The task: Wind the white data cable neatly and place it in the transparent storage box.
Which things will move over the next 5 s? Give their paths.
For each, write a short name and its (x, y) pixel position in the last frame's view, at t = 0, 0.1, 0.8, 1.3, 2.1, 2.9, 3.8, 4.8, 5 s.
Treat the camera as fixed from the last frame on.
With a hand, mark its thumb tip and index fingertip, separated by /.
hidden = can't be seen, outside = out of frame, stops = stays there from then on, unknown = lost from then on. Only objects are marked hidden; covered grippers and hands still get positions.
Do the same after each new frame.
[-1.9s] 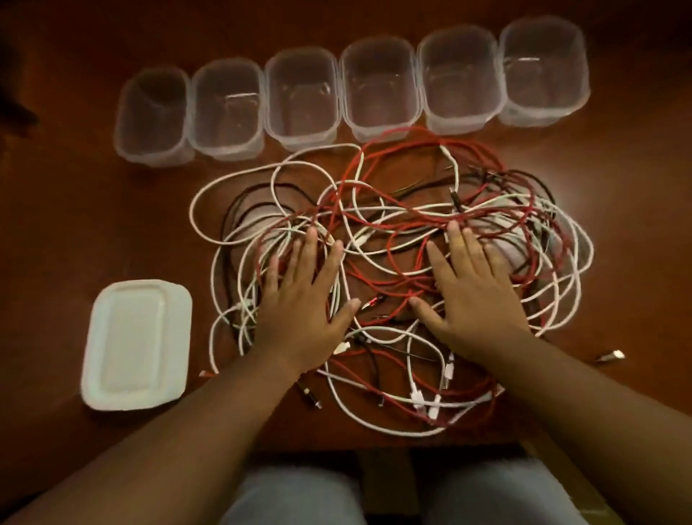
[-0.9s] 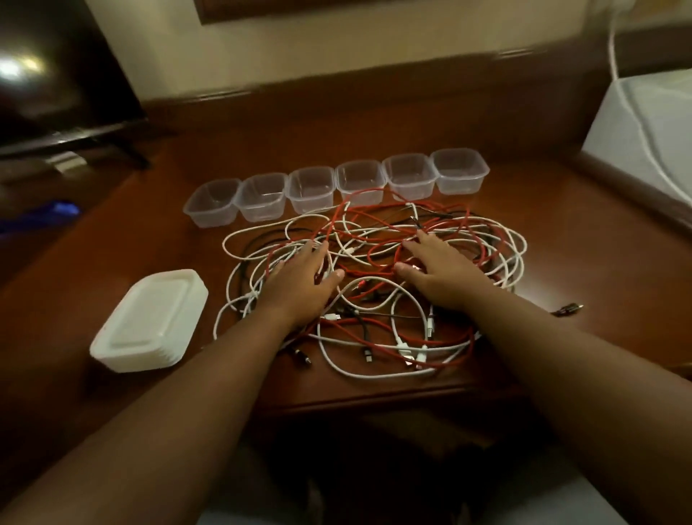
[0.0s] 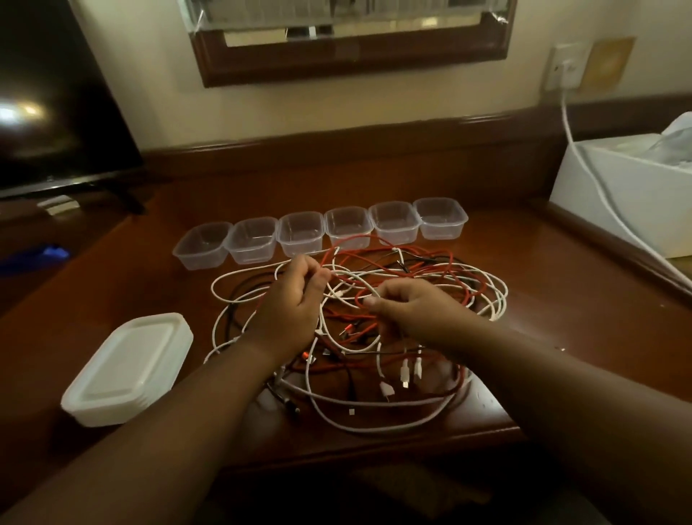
white data cable: (355, 277) (354, 278) (357, 262) (348, 301) (347, 287) (349, 270) (377, 233) (367, 257) (397, 228)
left hand: (326, 270)/(327, 281) (316, 262)/(321, 274) (328, 302)/(335, 316) (322, 318)/(322, 318) (336, 302)/(323, 310) (334, 301)/(323, 312) (327, 292)/(329, 294) (343, 280)/(349, 282) (355, 284)/(357, 283)
right hand: (365, 302)/(366, 315) (366, 319)/(359, 329) (380, 243)/(388, 259) (340, 303)/(345, 269) (334, 300)/(340, 263) (333, 286)/(334, 245) (351, 241)/(361, 242) (354, 215)/(333, 227) (398, 163)/(388, 177)

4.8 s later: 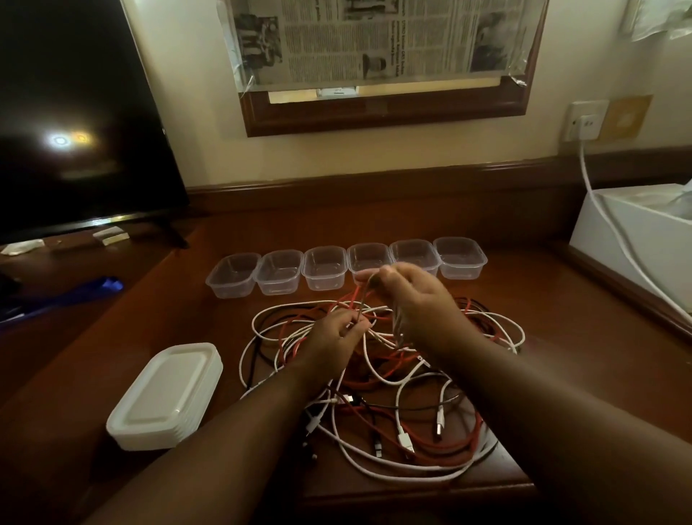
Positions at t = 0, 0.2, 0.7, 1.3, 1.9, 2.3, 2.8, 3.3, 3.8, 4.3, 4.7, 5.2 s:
white data cable: (391, 303) (421, 279) (406, 302) (441, 262) (432, 259) (421, 305) (433, 280) (464, 237) (429, 301) (306, 384) outside (330, 451)
left hand: (367, 321)/(373, 324) (379, 327)/(380, 325) (378, 301)/(374, 309) (386, 314)/(380, 315) (405, 312)/(396, 315) (396, 303)/(391, 307) (420, 318)/(413, 317) (420, 339)/(416, 320) (410, 288)/(420, 305) (363, 298)/(376, 288) (370, 382)/(380, 376) (378, 335)/(394, 351)
right hand: (383, 269)/(362, 277) (425, 226)/(415, 237) (386, 309)/(400, 313) (420, 264)/(431, 251) (438, 206)/(418, 219) (431, 318)/(438, 313) (433, 234)/(423, 249) (470, 183)/(470, 198) (419, 265)/(406, 277) (364, 430)/(365, 419) (408, 362)/(394, 334) (401, 314)/(400, 359)

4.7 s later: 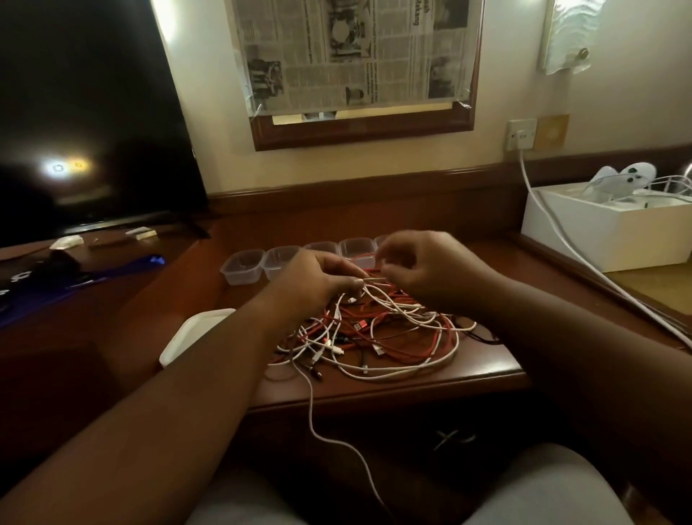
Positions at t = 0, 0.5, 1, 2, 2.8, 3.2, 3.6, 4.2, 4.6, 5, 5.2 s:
white data cable: (311, 395) (335, 314) (386, 228) (377, 231) (380, 243) (364, 252) (388, 242) (399, 216) (368, 289) (383, 235) (391, 224)
left hand: (358, 285)/(364, 280) (362, 255)/(372, 261) (372, 282)/(380, 288) (373, 291)/(385, 265) (366, 291)/(376, 280) (355, 258)/(364, 261) (368, 295)/(377, 291) (373, 279)/(387, 289) (366, 289)/(362, 284) (367, 270)/(377, 275) (378, 293)/(391, 292)
right hand: (380, 264)/(371, 251) (373, 227)/(372, 242) (382, 248)/(371, 241) (360, 260)/(360, 261) (352, 269)/(374, 282) (375, 224)/(381, 255) (346, 268)/(378, 280) (424, 177)/(379, 212) (354, 251)/(380, 304) (419, 190)/(367, 231) (361, 226)/(355, 251)

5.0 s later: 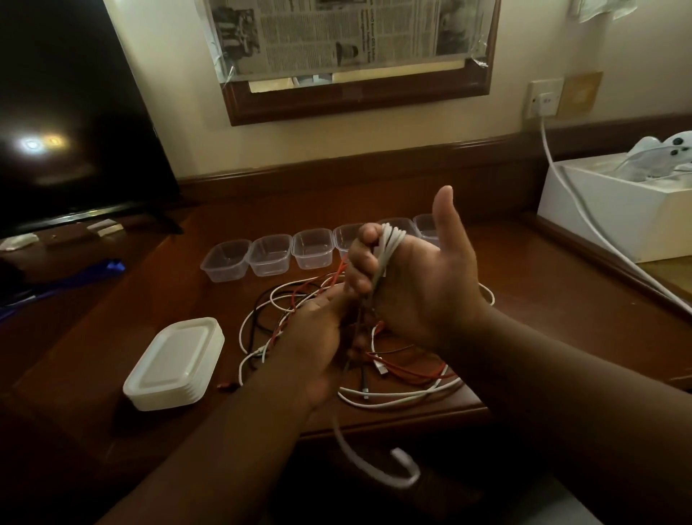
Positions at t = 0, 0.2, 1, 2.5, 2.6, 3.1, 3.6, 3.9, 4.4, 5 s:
white data cable: (387, 247) (397, 232) (365, 301) (379, 249) (379, 246) (376, 242) (376, 258) (379, 255) (386, 245) (376, 237)
left hand: (366, 290)/(379, 297) (380, 318)/(398, 318) (386, 306)/(362, 312) (360, 236)/(360, 239) (361, 234)/(363, 235) (367, 250)/(377, 243) (375, 267)/(371, 242) (369, 261)/(370, 253) (372, 263)/(374, 266) (368, 250)/(370, 243)
right hand: (436, 186)/(366, 246) (356, 243)/(350, 269) (362, 243)/(373, 313) (394, 226)/(394, 232) (395, 221)/(395, 227) (385, 228)/(386, 225) (386, 232)/(386, 233) (391, 229)/(391, 231) (404, 228)/(395, 233) (392, 228)/(376, 235)

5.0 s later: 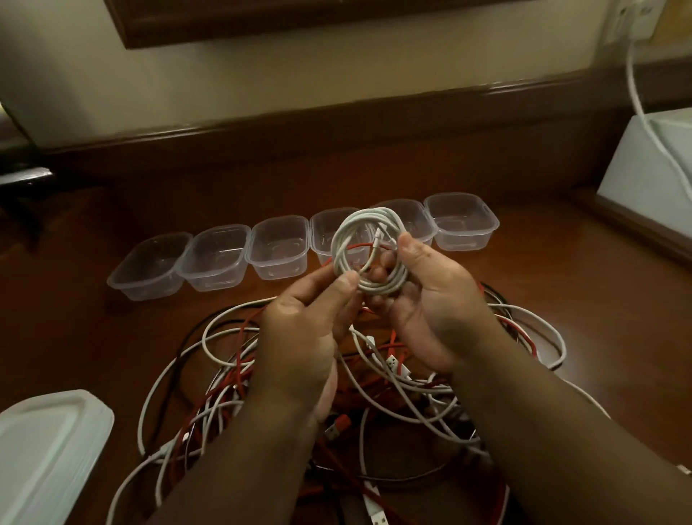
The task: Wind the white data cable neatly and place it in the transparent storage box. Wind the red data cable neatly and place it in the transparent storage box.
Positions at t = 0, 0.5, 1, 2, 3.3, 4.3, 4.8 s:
white data cable: (370, 250) (351, 261) (334, 276) (338, 248) (339, 239) stops
red data cable: (373, 325) (373, 325) (373, 325) (373, 325) (347, 257) hidden hidden
left hand: (354, 281)/(357, 264) (330, 272)/(333, 253) (327, 271)/(323, 252) (315, 241)/(316, 190) (332, 271)/(321, 282) (282, 279)/(282, 316) (237, 225)/(250, 270)
right hand: (399, 236)/(369, 244) (370, 262)/(353, 263) (353, 284)/(339, 297) (354, 245)/(357, 265) (359, 211)/(357, 218) outside outside/(387, 81)

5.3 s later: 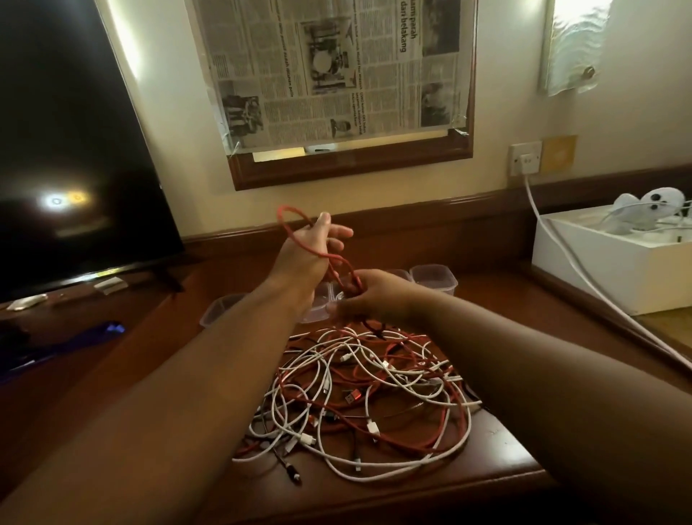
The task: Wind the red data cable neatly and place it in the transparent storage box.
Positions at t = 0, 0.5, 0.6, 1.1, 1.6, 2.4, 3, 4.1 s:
red data cable: (333, 260) (387, 220) (407, 204) (388, 247) (398, 204) (390, 208) (407, 176) (418, 194)
left hand: (323, 213)/(352, 234) (353, 271)/(385, 282) (385, 310)/(407, 318) (354, 270)/(359, 276) (345, 282)/(354, 290) (319, 189)/(344, 197) (390, 269)/(391, 271) (399, 295)/(404, 289)
right hand: (330, 308)/(331, 305) (371, 211)/(380, 234) (396, 177)/(400, 203) (386, 258)/(396, 265) (390, 202)/(378, 216) (376, 222)/(366, 228) (384, 185)/(380, 184) (399, 202)/(396, 211)

